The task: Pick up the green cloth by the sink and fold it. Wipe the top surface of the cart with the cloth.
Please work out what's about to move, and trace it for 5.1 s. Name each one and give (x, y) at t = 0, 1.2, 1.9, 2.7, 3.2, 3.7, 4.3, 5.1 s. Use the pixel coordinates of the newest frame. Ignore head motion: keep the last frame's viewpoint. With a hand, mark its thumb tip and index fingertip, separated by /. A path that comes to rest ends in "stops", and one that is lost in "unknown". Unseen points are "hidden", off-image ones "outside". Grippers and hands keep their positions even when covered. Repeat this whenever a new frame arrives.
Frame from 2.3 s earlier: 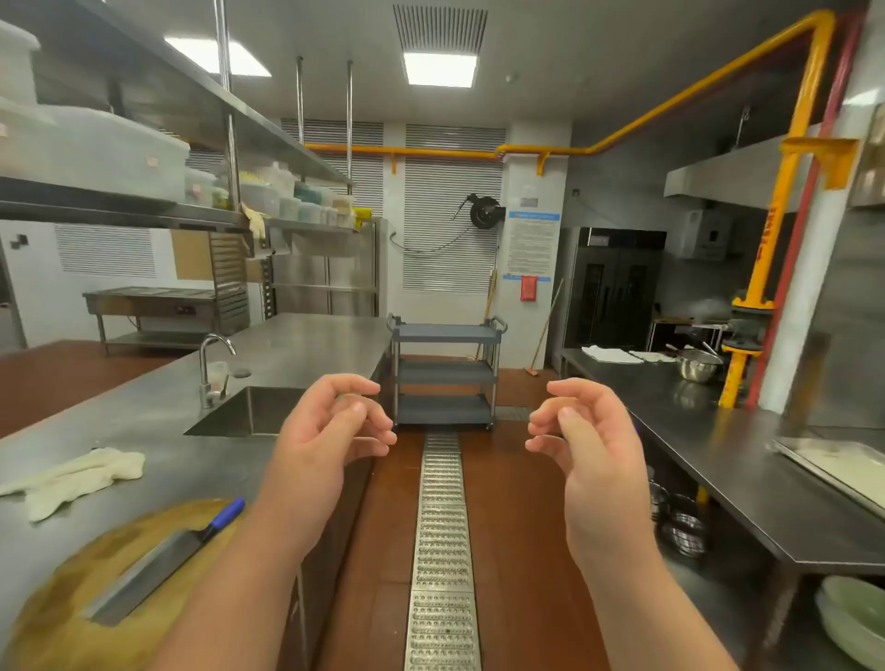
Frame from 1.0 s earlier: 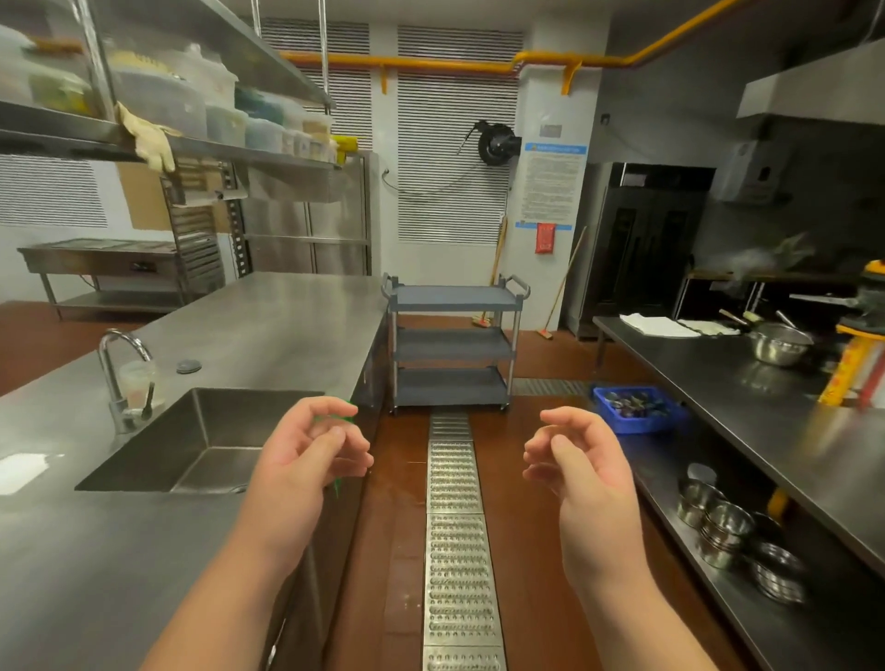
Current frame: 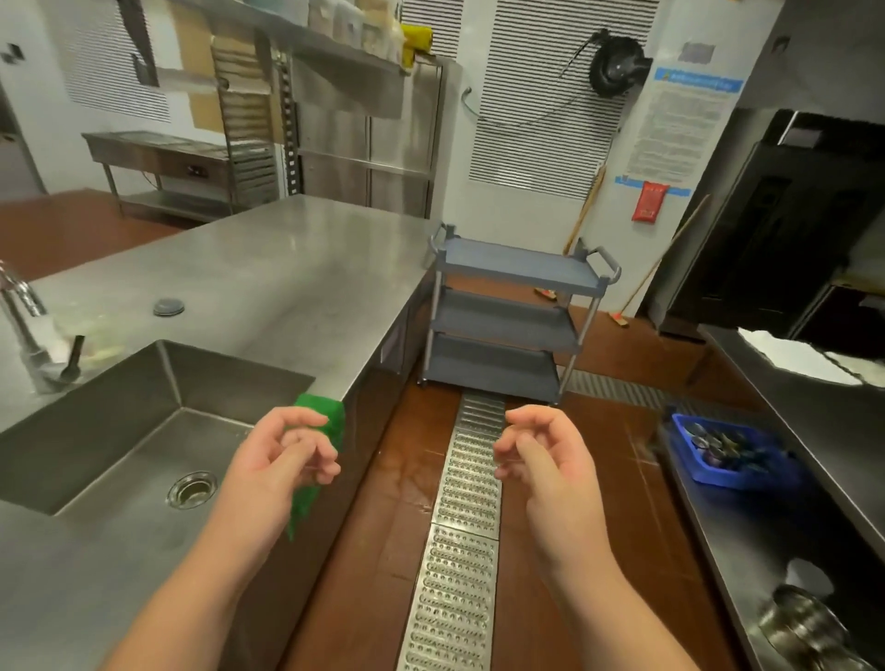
green cloth: (317, 440) (317, 440) (294, 435) (326, 341) (393, 332) (488, 307) (546, 301) (556, 250)
left hand: (311, 439)/(325, 428) (262, 470)/(252, 476) (262, 467)/(268, 471) (269, 343)/(266, 343) (351, 300)/(349, 306) (492, 286)/(495, 291) (504, 276)/(509, 277) (493, 228)/(497, 226)
right hand: (518, 434)/(502, 419) (344, 388)/(333, 384) (326, 405)/(326, 405) (371, 318)/(362, 317) (437, 319)/(436, 318) (503, 298)/(487, 301) (554, 293)/(544, 299) (564, 242)/(559, 246)

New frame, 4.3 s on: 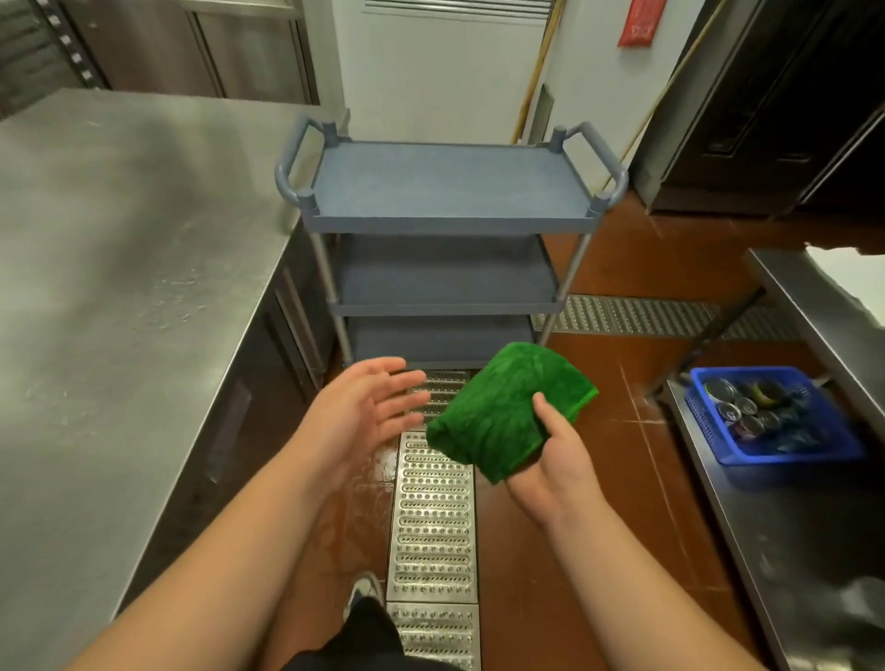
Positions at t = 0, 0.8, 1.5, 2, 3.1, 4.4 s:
green cloth: (509, 410) (515, 190) (524, 153) (490, 133) (544, 154) (539, 158)
left hand: (387, 377)/(403, 365) (372, 163)/(381, 154) (427, 132)/(428, 126) (414, 128)/(416, 124) (507, 170)/(503, 164) (505, 171)/(501, 163)
right hand: (526, 395)/(504, 394) (535, 179)/(522, 184) (536, 139)/(521, 152) (498, 130)/(495, 128) (529, 157)/(532, 148) (518, 159)/(526, 149)

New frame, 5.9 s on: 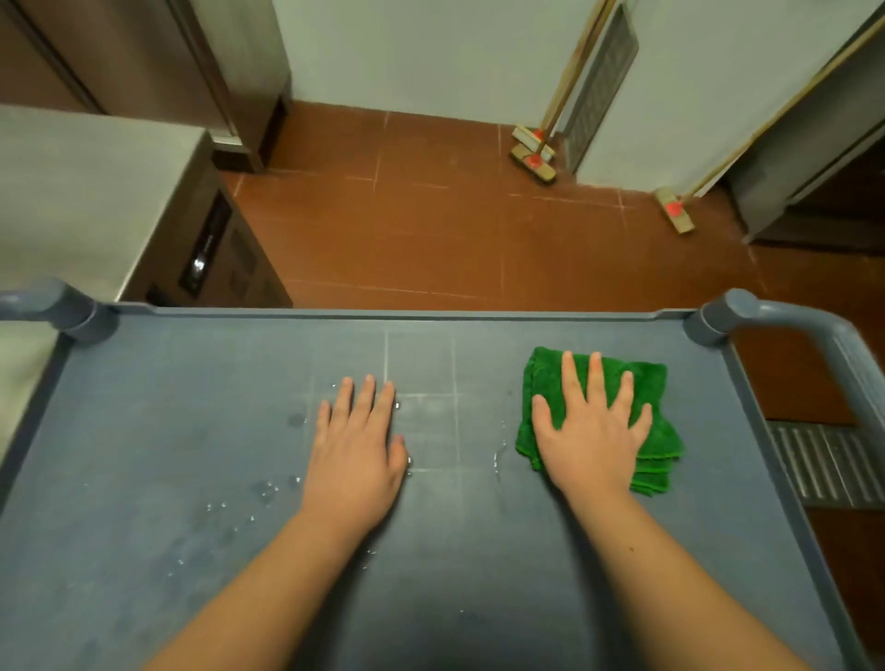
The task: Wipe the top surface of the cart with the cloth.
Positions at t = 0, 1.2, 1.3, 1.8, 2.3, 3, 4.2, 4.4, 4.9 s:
green cloth: (597, 418) (305, 434) (374, 428) (679, 412) (476, 392) (166, 414) (611, 512) (354, 531) (17, 565)
left hand: (395, 434)/(385, 386) (204, 463)/(196, 402) (284, 450)/(271, 393) (530, 433)/(516, 381) (297, 423)/(292, 376) (54, 487)/(39, 406) (399, 584)/(397, 499) (182, 646)/(180, 545) outside
right hand: (539, 398)/(569, 357) (253, 452)/(281, 384) (330, 442)/(355, 379) (654, 404)/(683, 363) (433, 381)/(452, 338) (125, 443)/(145, 374) (583, 527)/(577, 477) (318, 565)/(331, 504) outside

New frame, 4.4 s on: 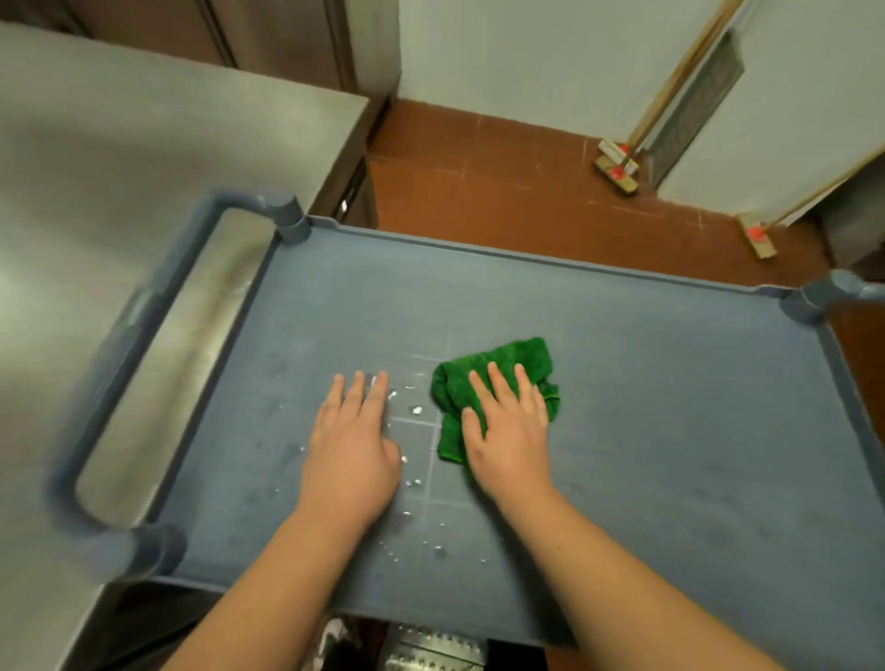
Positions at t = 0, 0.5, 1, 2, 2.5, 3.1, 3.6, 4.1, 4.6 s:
green cloth: (494, 396) (257, 371) (243, 397) (205, 493) (251, 438) (267, 497) (286, 514) (351, 440) (380, 429)
left hand: (376, 438)/(377, 373) (189, 450)/(171, 377) (139, 535)/(162, 509) (94, 503)/(99, 508) (100, 492)/(108, 495) (101, 494)/(108, 494) (103, 493)/(110, 497) (210, 501)/(223, 477) (265, 499)/(279, 443)
right hand: (469, 410)/(473, 378) (235, 403)/(238, 366) (228, 457)/(214, 406) (220, 554)/(178, 513) (263, 487)/(228, 451) (287, 549)/(250, 513) (323, 560)/(273, 528) (375, 494)/(332, 451) (418, 463)/(373, 430)

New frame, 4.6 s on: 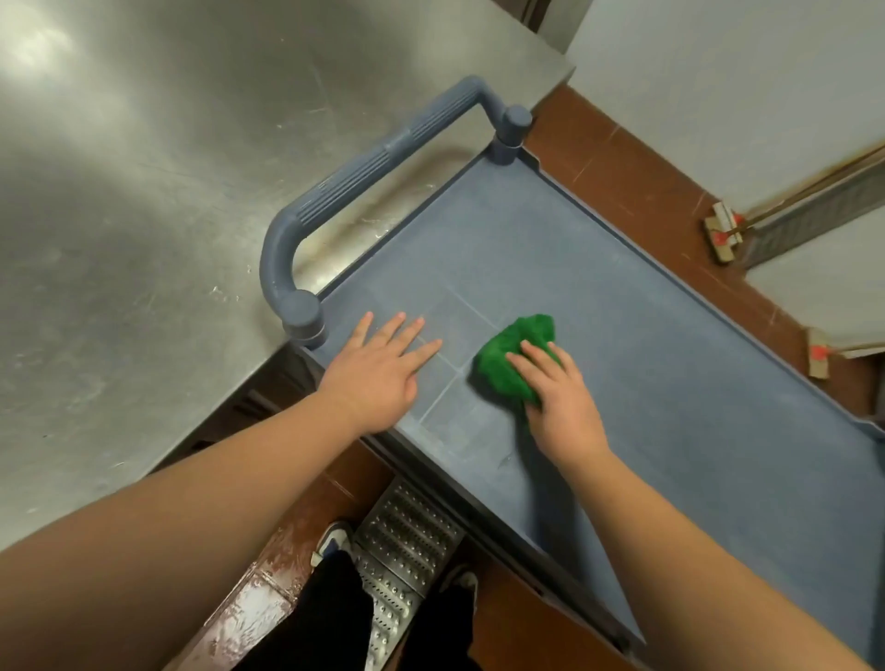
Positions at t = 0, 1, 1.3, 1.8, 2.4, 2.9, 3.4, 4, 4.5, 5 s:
green cloth: (517, 358) (573, 448) (586, 531) (583, 496) (617, 502) (643, 515) (694, 535) (834, 656) (697, 547) (680, 533)
left hand: (415, 369)/(437, 331) (530, 394)/(532, 357) (530, 393)/(531, 357) (567, 427)/(568, 392) (608, 508)/(613, 464) (627, 506)/(622, 463) (668, 524)/(663, 484) (669, 517)/(665, 482) (664, 508)/(655, 470) (654, 501)/(640, 467)
right hand: (538, 400)/(511, 356) (602, 484)/(567, 456) (619, 578)/(576, 544) (611, 555)/(570, 510) (587, 531)/(613, 477) (612, 551)/(645, 495) (659, 570)/(700, 520) outside/(852, 657) (665, 580)/(702, 534) (663, 579)/(699, 523)

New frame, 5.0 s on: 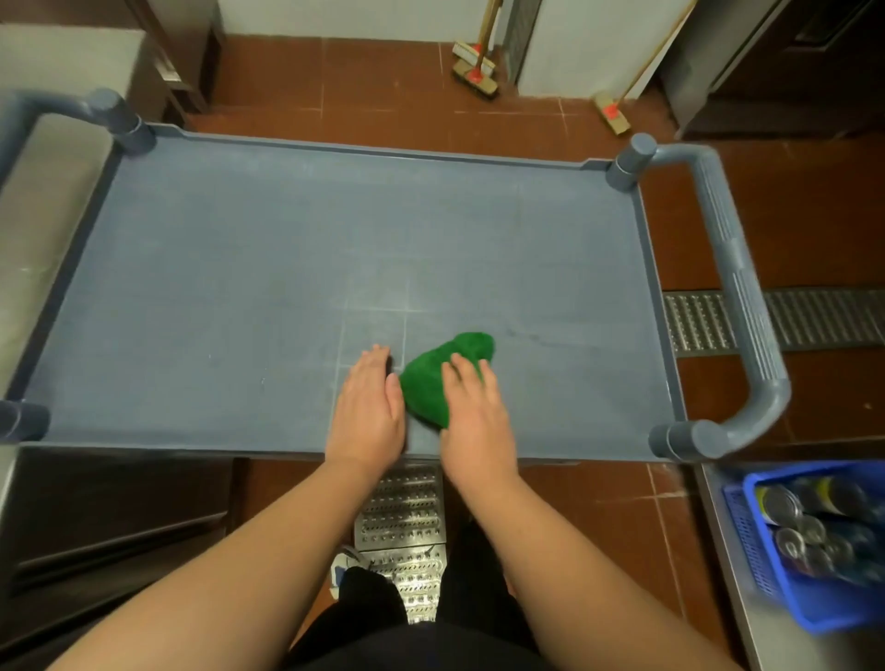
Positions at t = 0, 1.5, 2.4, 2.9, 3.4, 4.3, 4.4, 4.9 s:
green cloth: (445, 376) (650, 335) (186, 297) (161, 339) (425, 363) (72, 363) (76, 381) (132, 388)
left hand: (391, 374)/(384, 352) (626, 349)/(623, 330) (143, 311)/(166, 307) (142, 370)/(155, 341) (433, 385)/(429, 348) (72, 390)/(91, 348) (78, 396)/(90, 345) (171, 402)/(164, 350)
right hand: (458, 420)/(451, 358) (625, 362)/(642, 327) (152, 349)/(159, 299) (150, 398)/(146, 345) (420, 412)/(425, 362) (64, 436)/(73, 359) (126, 441)/(120, 381) (301, 430)/(334, 382)

